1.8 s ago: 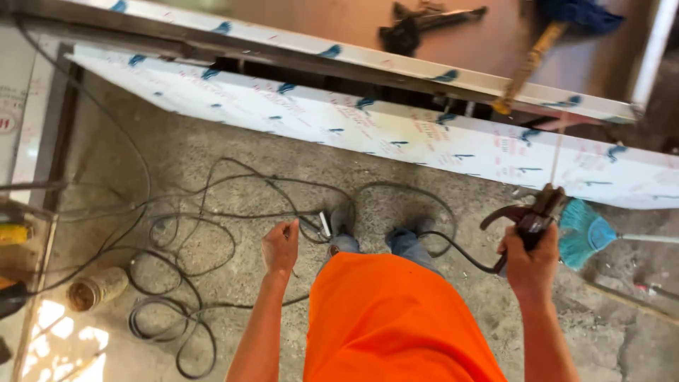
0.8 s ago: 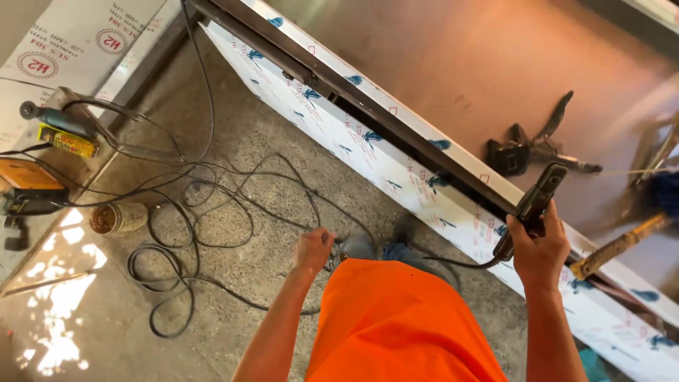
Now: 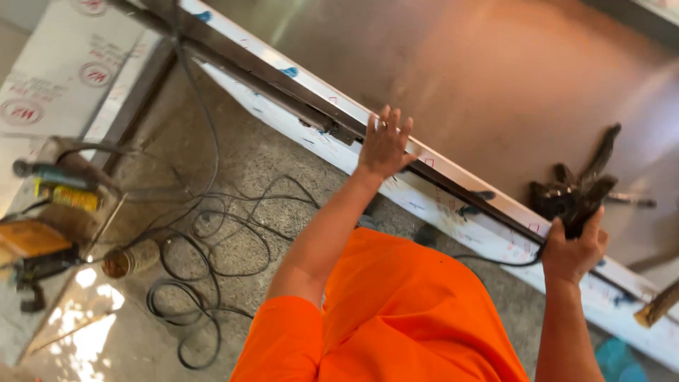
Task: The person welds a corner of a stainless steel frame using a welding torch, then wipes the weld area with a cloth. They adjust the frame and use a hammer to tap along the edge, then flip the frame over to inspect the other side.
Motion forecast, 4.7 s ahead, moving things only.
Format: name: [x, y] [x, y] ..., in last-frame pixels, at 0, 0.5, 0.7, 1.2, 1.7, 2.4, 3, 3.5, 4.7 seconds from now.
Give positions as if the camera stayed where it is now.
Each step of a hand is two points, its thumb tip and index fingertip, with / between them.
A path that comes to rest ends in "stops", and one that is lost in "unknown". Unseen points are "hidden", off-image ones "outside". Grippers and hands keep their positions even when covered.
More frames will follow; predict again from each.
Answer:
black welding electrode holder with rod: [581, 210] [597, 195] [598, 208] [595, 220] [591, 230] [588, 238] [579, 247] [581, 243] [592, 191]
left hand: [416, 156]/[408, 117] [406, 153]/[386, 128] [407, 145]/[388, 127] [414, 151]/[392, 129] [411, 153]/[393, 130] [412, 155]/[394, 131] [408, 157]/[394, 130] [409, 157]/[392, 132] [388, 159]/[368, 139]
right hand: [556, 225]/[598, 213] [566, 209]/[614, 201] [567, 217]/[615, 213] [584, 226]/[594, 225] [584, 232]/[589, 233] [586, 237]/[585, 241] [577, 237]/[569, 242] [576, 246]/[585, 247] [568, 201]/[606, 197]

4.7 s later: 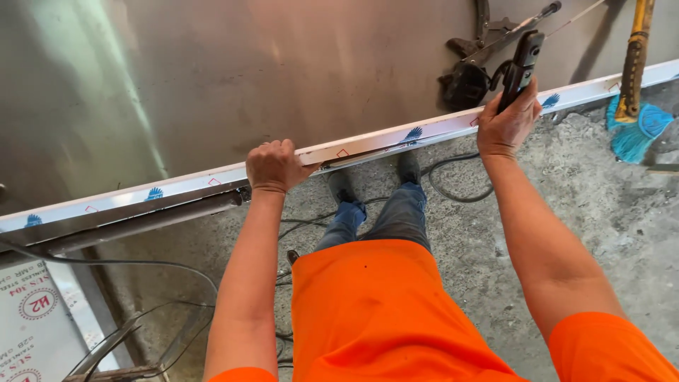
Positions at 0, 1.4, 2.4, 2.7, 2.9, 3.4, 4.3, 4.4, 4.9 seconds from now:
black welding electrode holder with rod: [518, 74] [479, 42] [538, 110] [532, 117] [530, 121] [533, 124] stops
left hand: [318, 162]/[287, 157] [314, 158]/[281, 164] [339, 152]/[303, 144] stops
right hand: [502, 96]/[533, 73] [470, 61]/[496, 39] [530, 119]/[540, 111] [529, 119]/[531, 119] [526, 117]/[523, 125] [527, 127]/[531, 123] [532, 125]/[533, 131] stops

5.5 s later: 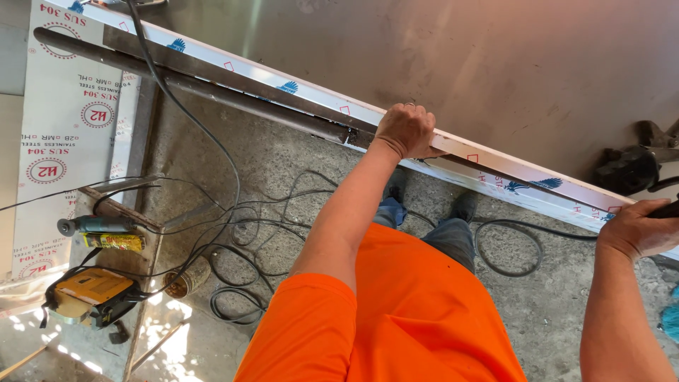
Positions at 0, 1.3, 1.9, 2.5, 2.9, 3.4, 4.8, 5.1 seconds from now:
black welding electrode holder with rod: [665, 210] [672, 209] outside outside [676, 202] hidden hidden [642, 210]
left hand: [444, 149]/[419, 128] [445, 147]/[419, 126] [440, 151]/[416, 130] [441, 151]/[411, 136] [442, 154]/[411, 135] [433, 154]/[411, 133] [437, 151]/[409, 127] [430, 150]/[405, 127]
right hand: [662, 206]/[656, 211] [669, 206]/[670, 208] [655, 197]/outside [655, 195]/outside [651, 210]/outside [640, 214]/[625, 217] [646, 203]/[621, 211] [644, 203]/[634, 210]

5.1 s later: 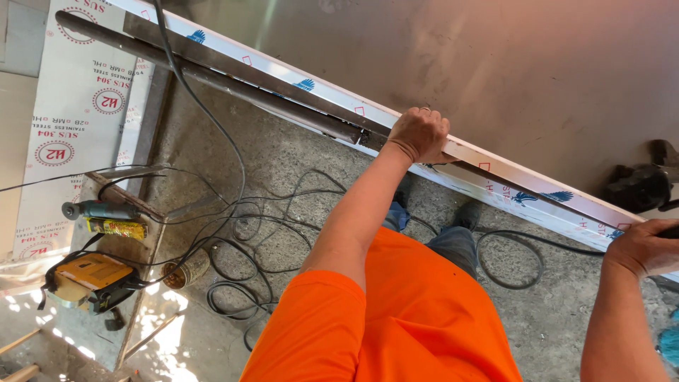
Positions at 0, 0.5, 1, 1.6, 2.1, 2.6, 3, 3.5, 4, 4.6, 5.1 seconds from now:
black welding electrode holder with rod: [669, 232] [676, 234] outside outside outside outside [678, 173] [678, 156] [671, 152] [650, 183] [668, 237]
left hand: [456, 158]/[433, 133] [453, 158]/[435, 133] [459, 158]/[431, 134] [460, 161]/[430, 138] [459, 161]/[431, 137] [458, 166]/[426, 143] [442, 171]/[410, 161] [435, 182]/[408, 172] [437, 185]/[407, 177] [437, 167]/[418, 154] [611, 177]/[612, 136]
right hand: [672, 225]/[660, 232] [674, 231]/[671, 236] [670, 227]/outside [671, 227]/outside outside [672, 224]/outside [646, 180]/outside [652, 169]/outside [646, 165]/outside [628, 189]/[671, 180] [642, 235]/outside

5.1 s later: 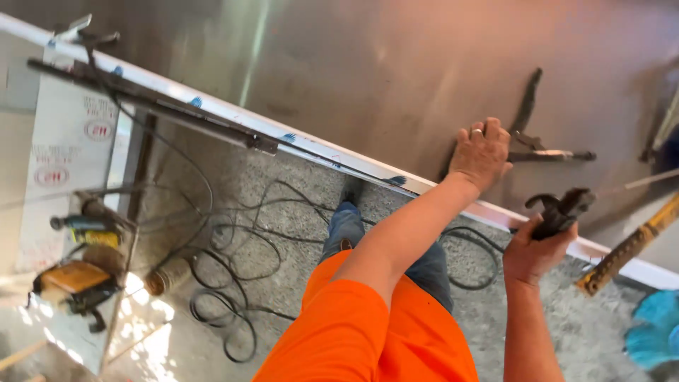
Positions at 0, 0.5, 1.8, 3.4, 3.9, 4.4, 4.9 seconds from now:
black welding electrode holder with rod: [558, 216] [552, 218] [532, 182] [526, 192] [515, 201] [517, 214] [513, 228]
black tape measure: [517, 153] [517, 153] [517, 153] [517, 153] [422, 152] [390, 190] [362, 223]
dark locking pliers: [527, 143] [482, 144] hidden hidden hidden hidden hidden
left hand: [507, 168]/[499, 131] [477, 162]/[469, 152] outside unknown
right hand: [539, 217]/[571, 219] [537, 225]/[564, 222] [509, 218]/[531, 210] [496, 216]/[518, 210] [492, 222]/[518, 217] [487, 221]/[515, 221] [486, 227]/[515, 233]

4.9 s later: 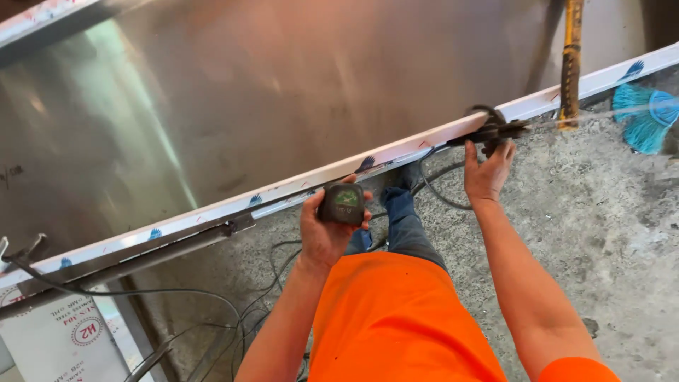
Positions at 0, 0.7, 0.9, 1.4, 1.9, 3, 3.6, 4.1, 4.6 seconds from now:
black welding electrode holder with rod: [490, 133] [468, 84] stops
black tape measure: [343, 204] [284, 219] [283, 229] [280, 210] [275, 191] [322, 257] [327, 246] [326, 246] hidden
left hand: [318, 191]/[354, 177] [250, 208]/[285, 202] [261, 218]/[280, 209] [246, 197]/[276, 180] [246, 207]/[264, 178] [319, 241]/[319, 250] [320, 234]/[326, 240] [315, 236]/[330, 245] [318, 270]/[317, 268]
right hand: [467, 142]/[496, 134] [294, 242]/[287, 211] [289, 249]/[277, 204] [289, 233]/[273, 187] [275, 223]/[275, 184] [331, 263]/[335, 249] [331, 246]/[335, 243] [332, 244]/[338, 242] [344, 245]/[345, 240]

